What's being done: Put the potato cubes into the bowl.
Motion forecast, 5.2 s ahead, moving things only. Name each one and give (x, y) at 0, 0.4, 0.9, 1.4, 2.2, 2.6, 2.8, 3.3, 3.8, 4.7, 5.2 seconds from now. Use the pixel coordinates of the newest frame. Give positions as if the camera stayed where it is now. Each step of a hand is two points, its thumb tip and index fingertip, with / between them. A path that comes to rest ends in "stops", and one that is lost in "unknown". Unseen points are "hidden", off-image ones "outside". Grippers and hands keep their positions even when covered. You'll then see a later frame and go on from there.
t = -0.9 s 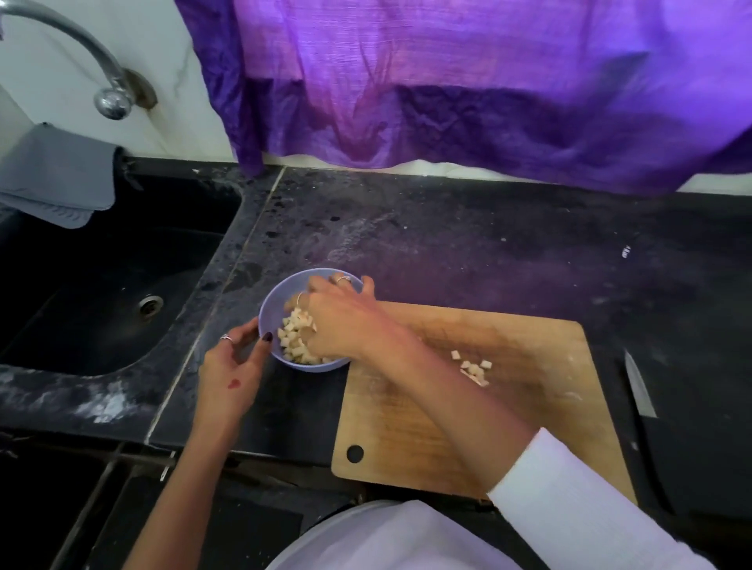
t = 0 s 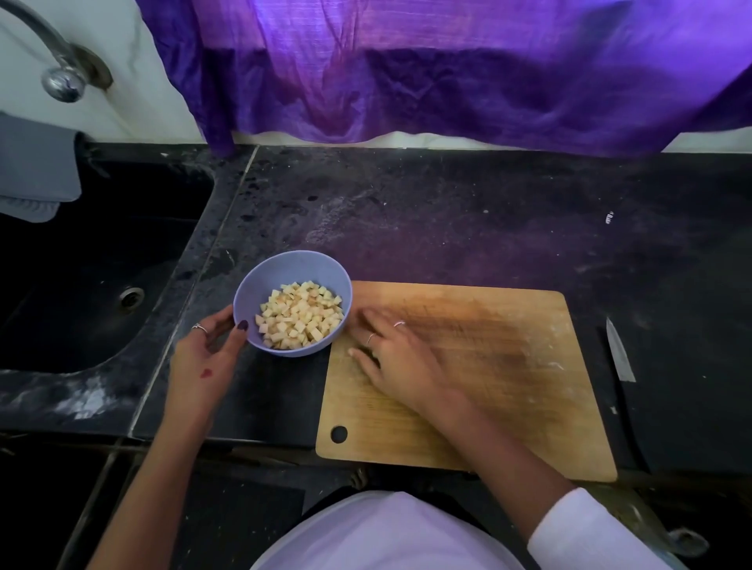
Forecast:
handful of potato cubes: hidden hidden (446, 312) (308, 278) hidden hidden hidden hidden hidden hidden hidden
small bunch of potato cubes: hidden hidden (441, 352) (441, 352) (441, 352) (441, 352) hidden hidden hidden (492, 393) (321, 296)
right hand: (350, 347)/(351, 319) (405, 341)/(416, 343) (436, 278)/(434, 297) (275, 260)/(277, 272) (298, 288)/(272, 293) (462, 364)/(473, 323) (443, 373)/(436, 317) (455, 474)/(454, 427) (511, 503)/(472, 462) (480, 398)/(477, 391) (317, 285)/(316, 287)

